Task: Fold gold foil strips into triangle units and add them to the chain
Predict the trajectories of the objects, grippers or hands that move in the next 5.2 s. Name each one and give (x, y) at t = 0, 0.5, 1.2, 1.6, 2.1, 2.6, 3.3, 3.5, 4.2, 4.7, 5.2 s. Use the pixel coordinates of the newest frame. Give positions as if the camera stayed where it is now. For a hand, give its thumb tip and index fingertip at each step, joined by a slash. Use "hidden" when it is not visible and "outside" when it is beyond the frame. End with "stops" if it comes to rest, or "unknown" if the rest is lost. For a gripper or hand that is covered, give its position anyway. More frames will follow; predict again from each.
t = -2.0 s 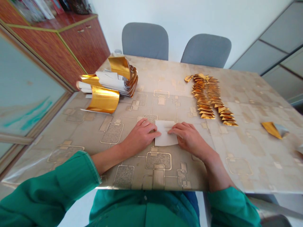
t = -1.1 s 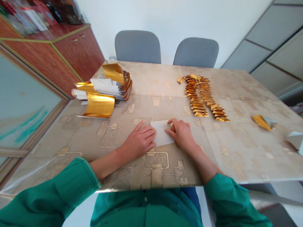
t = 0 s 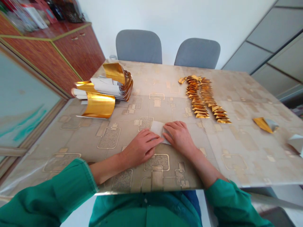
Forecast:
left hand: (154, 146)/(164, 141) (148, 133)/(158, 131) (156, 140)/(157, 135) (153, 133)/(156, 134) (155, 130)/(154, 130) (156, 129)/(151, 127) (157, 128)/(155, 124) (157, 130)/(159, 129) (155, 154)/(165, 141) (160, 158)/(169, 143) (158, 150)/(164, 138)
right hand: (163, 134)/(162, 131) (169, 136)/(158, 128) (168, 135)/(166, 135) (168, 145)/(164, 137) (165, 135)/(165, 138) (166, 134)/(168, 137) (165, 132)/(165, 134) (165, 133)/(166, 131) (171, 136)/(167, 129) (168, 136)/(166, 129) (168, 138)/(166, 130)

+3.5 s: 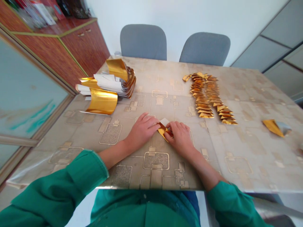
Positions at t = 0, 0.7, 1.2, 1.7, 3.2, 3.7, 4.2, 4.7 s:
left hand: (158, 129)/(160, 127) (155, 153)/(166, 140) (160, 156)/(170, 142) (158, 149)/(165, 137) (164, 138)/(163, 139) (165, 138)/(164, 138) (169, 140)/(167, 139) (167, 135)/(164, 135)
right hand: (167, 132)/(167, 129) (172, 135)/(169, 128) (170, 135)/(168, 128) (169, 137)/(168, 129) (174, 136)/(170, 137) (173, 144)/(171, 138) (174, 140)/(174, 140) (173, 136)/(176, 139)

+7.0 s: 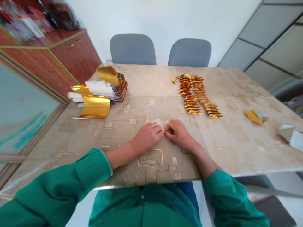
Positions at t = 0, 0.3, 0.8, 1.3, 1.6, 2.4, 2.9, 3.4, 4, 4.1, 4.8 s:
gold foil paper with white backing: (159, 125) (159, 123) (156, 127) (156, 127) (156, 127) (155, 127) (155, 127) (157, 129) (153, 129) stops
left hand: (160, 135)/(160, 135) (157, 128)/(157, 128) (153, 139)/(157, 135) (154, 144)/(158, 137) (153, 145)/(158, 138) (154, 145)/(160, 138) (154, 144)/(159, 138) (151, 144)/(155, 141) (150, 141)/(152, 139) (148, 137)/(149, 138) (149, 134)/(148, 129)
right hand: (166, 132)/(167, 133) (164, 135)/(165, 129) (162, 135)/(162, 136) (161, 132)/(162, 133) (160, 131)/(162, 132) (162, 129)/(163, 128) (159, 130)/(162, 127) (168, 125)/(165, 125) (158, 137)/(156, 134) stops

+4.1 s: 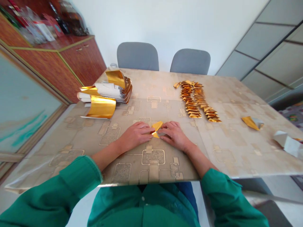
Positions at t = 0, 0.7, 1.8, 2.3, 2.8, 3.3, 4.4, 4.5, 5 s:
left hand: (152, 138)/(152, 138) (152, 135)/(151, 130) (154, 133)/(153, 132) (158, 134)/(154, 133) (157, 132)/(154, 132) (157, 133)/(156, 131) (153, 141)/(158, 135) stops
right hand: (161, 137)/(158, 134) (159, 138)/(157, 134) (160, 134)/(161, 136) (159, 130)/(160, 132) (160, 130)/(159, 131) (162, 130)/(160, 131) (164, 136)/(160, 136) stops

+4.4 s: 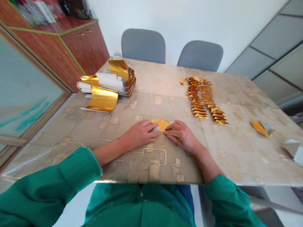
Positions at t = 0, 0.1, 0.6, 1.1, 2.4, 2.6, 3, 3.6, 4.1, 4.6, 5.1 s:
left hand: (155, 139)/(160, 133) (154, 138)/(160, 132) (154, 139)/(161, 132) (153, 143)/(160, 133) (156, 129)/(158, 131) (156, 126)/(157, 127) (155, 134)/(158, 134) (158, 136)/(156, 135) (157, 134)/(155, 136) (158, 137)/(156, 135) (159, 137)/(157, 135)
right hand: (167, 135)/(163, 135) (167, 135)/(163, 135) (169, 134)/(161, 133) (169, 135)/(162, 134) (164, 134)/(158, 133) (164, 135)/(158, 130) (163, 137)/(159, 137) (161, 134)/(162, 135) (161, 133)/(164, 135) (160, 133)/(163, 133) (164, 131)/(165, 132)

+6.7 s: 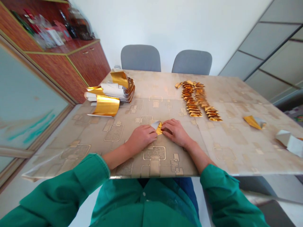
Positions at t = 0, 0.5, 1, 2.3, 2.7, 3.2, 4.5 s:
left hand: (156, 137)/(155, 137) (150, 131)/(152, 132) (149, 129)/(151, 130) (150, 126)/(149, 124) (150, 126)/(151, 124) (154, 128)/(158, 128) (151, 128)/(152, 129)
right hand: (163, 132)/(161, 131) (161, 134)/(158, 131) (158, 128)/(157, 128) (157, 124)/(156, 124) (161, 124)/(160, 124) (165, 121)/(164, 123) (162, 128)/(159, 127)

